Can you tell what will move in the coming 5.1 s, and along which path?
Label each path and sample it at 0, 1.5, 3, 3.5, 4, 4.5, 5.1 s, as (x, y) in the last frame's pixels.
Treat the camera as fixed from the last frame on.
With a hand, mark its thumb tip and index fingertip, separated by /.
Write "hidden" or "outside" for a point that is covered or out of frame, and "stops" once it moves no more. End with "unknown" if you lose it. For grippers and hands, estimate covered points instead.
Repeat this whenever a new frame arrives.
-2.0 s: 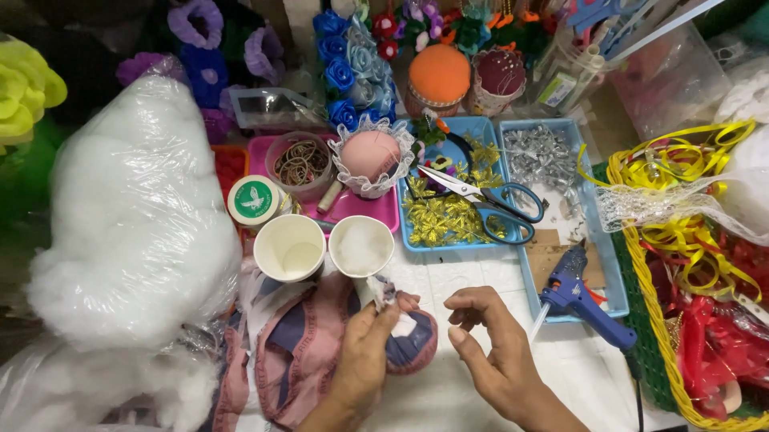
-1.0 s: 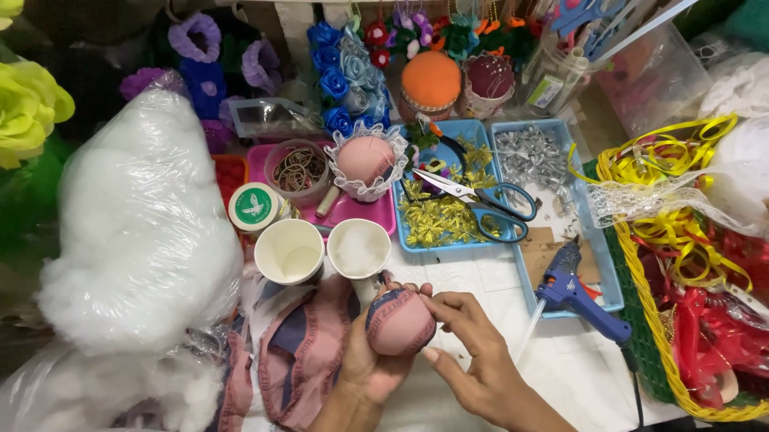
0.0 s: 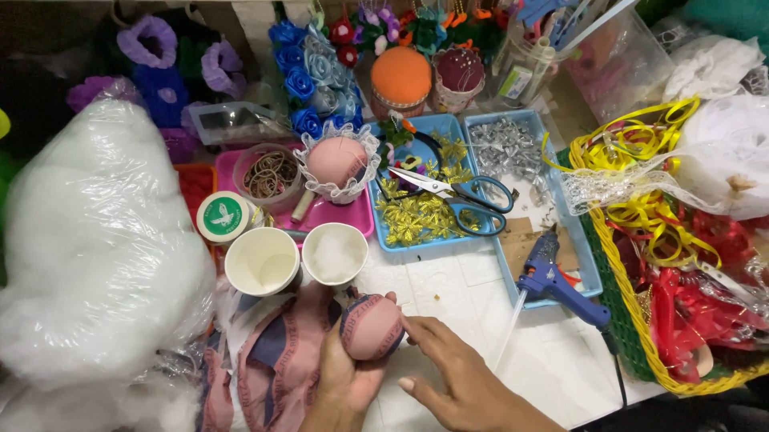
pink and navy stuffed fabric ball: (371, 328) (407, 343) (402, 353) (398, 353) (397, 346) (397, 334) (401, 341)
left hand: (358, 306)/(372, 299) (403, 325)/(402, 325) (397, 326)/(400, 336) (398, 326)/(399, 333) (390, 319)/(397, 317) (391, 315)/(390, 309) (393, 323)/(397, 320)
right hand: (402, 379)/(397, 316) (425, 319)/(427, 331) (415, 323)/(418, 333) (424, 305)/(423, 314) (409, 316)/(412, 326) (405, 307)/(409, 317) (431, 300)/(430, 304)

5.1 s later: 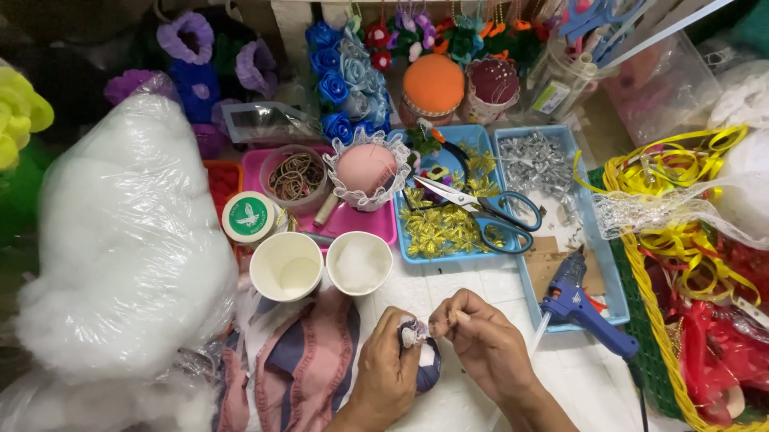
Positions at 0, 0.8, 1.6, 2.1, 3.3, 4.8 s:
pink and navy stuffed fabric ball: (422, 358) (415, 357) (418, 363) (417, 368) (425, 360) (437, 410)
thin rubber band: (433, 329) (478, 319) hidden hidden hidden hidden
left hand: (414, 338)/(418, 335) (407, 329)/(418, 328) (416, 352)/(425, 340) (421, 346)/(437, 338) (408, 347)/(413, 324) (432, 369)/(430, 361)
right hand: (455, 318)/(454, 322) (491, 331)/(489, 291) (422, 362)/(399, 312) (416, 373)/(390, 337) (430, 342)/(417, 338) (443, 371)/(449, 387)

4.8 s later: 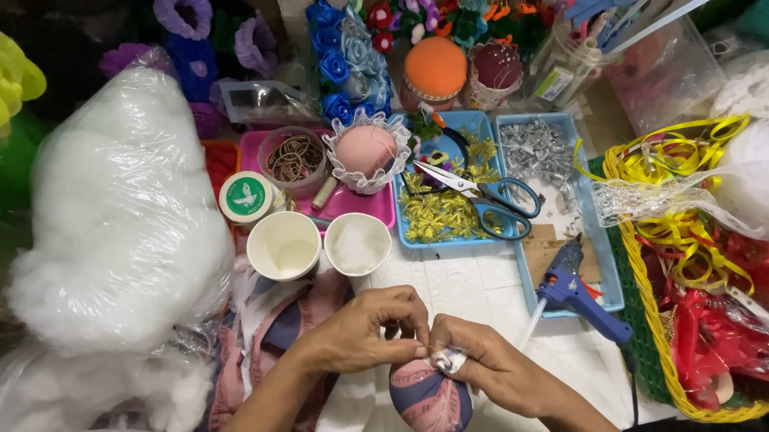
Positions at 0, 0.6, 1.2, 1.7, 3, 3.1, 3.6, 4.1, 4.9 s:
pink and navy stuffed fabric ball: (431, 392) (446, 368) (430, 369) (443, 346) (436, 393) (441, 397) (437, 347) (423, 323) (431, 348)
thin rubber band: hidden (432, 342) (397, 298) hidden hidden hidden (468, 335) (468, 323) hidden
left hand: (427, 352)/(426, 344) (392, 337)/(419, 346) (402, 296)/(425, 255) (457, 373)/(461, 287) (444, 369)/(463, 378) (459, 385)/(468, 382) (425, 345)/(445, 337) (416, 333)/(437, 324) (423, 329)/(445, 310)
right hand: (438, 354)/(444, 370) (458, 334)/(456, 343) (451, 337)/(448, 349) (450, 331)/(450, 331) (477, 383)/(490, 383) (491, 397)/(508, 389) (565, 300)/(558, 326) (461, 332)/(444, 277) (451, 330)/(422, 327)

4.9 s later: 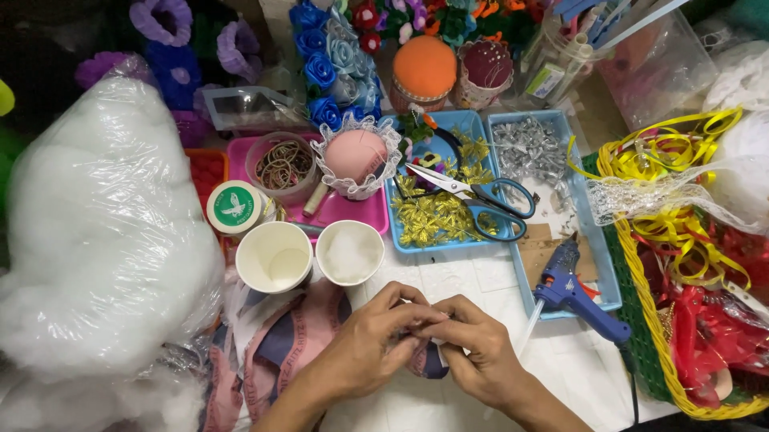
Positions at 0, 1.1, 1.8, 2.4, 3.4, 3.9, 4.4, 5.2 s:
pink and navy stuffed fabric ball: (428, 355) (425, 361) (434, 352) (432, 365) (420, 339) (425, 318) (422, 311) (463, 311)
left hand: (419, 337)/(440, 316) (425, 333)/(411, 343) (424, 330)/(444, 291) (448, 330)/(451, 305) (414, 330)/(436, 300) (437, 328)/(437, 304) (433, 338)/(417, 279) (445, 377)/(428, 271)
right hand: (447, 336)/(417, 334) (448, 334)/(443, 334) (455, 311)/(453, 320) (453, 323)/(453, 333) (462, 333)/(454, 331) (449, 339)/(436, 312) (453, 331)/(456, 303) (463, 298)/(447, 282)

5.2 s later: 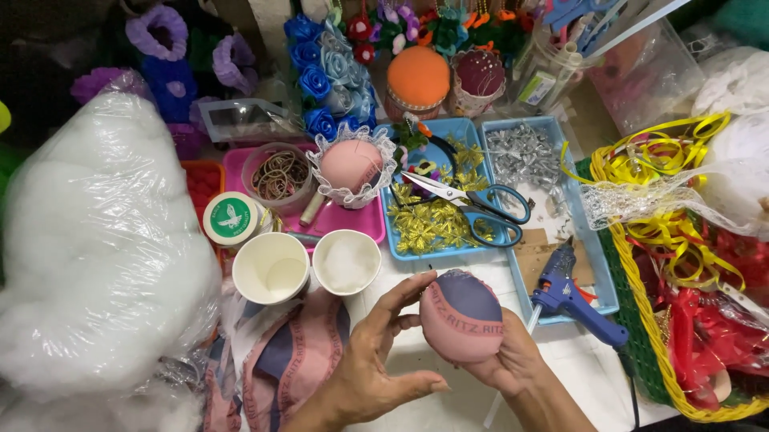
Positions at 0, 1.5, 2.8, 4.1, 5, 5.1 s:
pink and navy stuffed fabric ball: (461, 317) (411, 339) (419, 353) (439, 343) (433, 352) (435, 352)
left hand: (443, 385)/(425, 278) (427, 359)/(418, 314) (424, 374)/(442, 324) (431, 326)/(422, 333) (425, 324)/(423, 325) (425, 325)/(423, 326)
right hand: (461, 304)/(444, 288) (457, 317)/(456, 329) (445, 329)/(459, 355) (466, 314)/(466, 310) (445, 326)/(447, 331) (443, 329)/(447, 332)

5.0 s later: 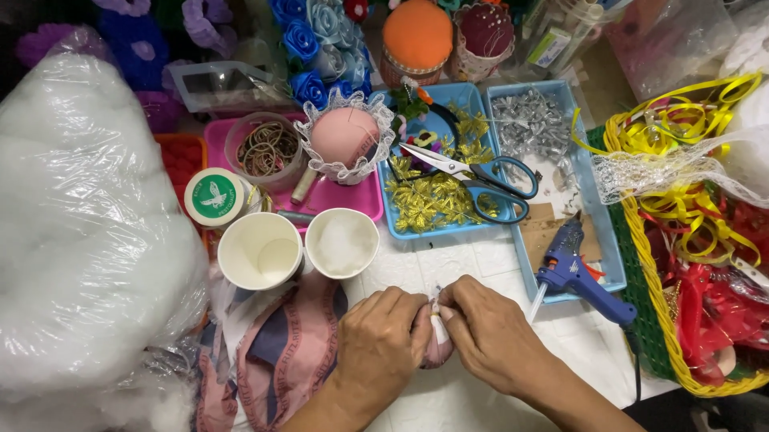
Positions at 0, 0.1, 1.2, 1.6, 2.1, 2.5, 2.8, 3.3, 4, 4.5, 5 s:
left hand: (427, 307)/(424, 308) (426, 308)/(424, 309) (432, 307)/(428, 313) (424, 307)/(422, 317) (433, 308)/(428, 314) (425, 302)/(429, 307) (427, 304)/(425, 312) (431, 309)/(426, 315) (410, 299)/(409, 302) (425, 303)/(420, 311) (429, 305)/(421, 312)
right hand: (447, 308)/(449, 313) (445, 311)/(449, 314) (449, 311)/(458, 317) (456, 313)/(459, 319) (459, 316)/(459, 320) (463, 312)/(464, 320) (470, 318)/(464, 306) (446, 324)/(462, 323) (459, 326)/(468, 333) (439, 316)/(453, 320) (445, 324)/(455, 315)

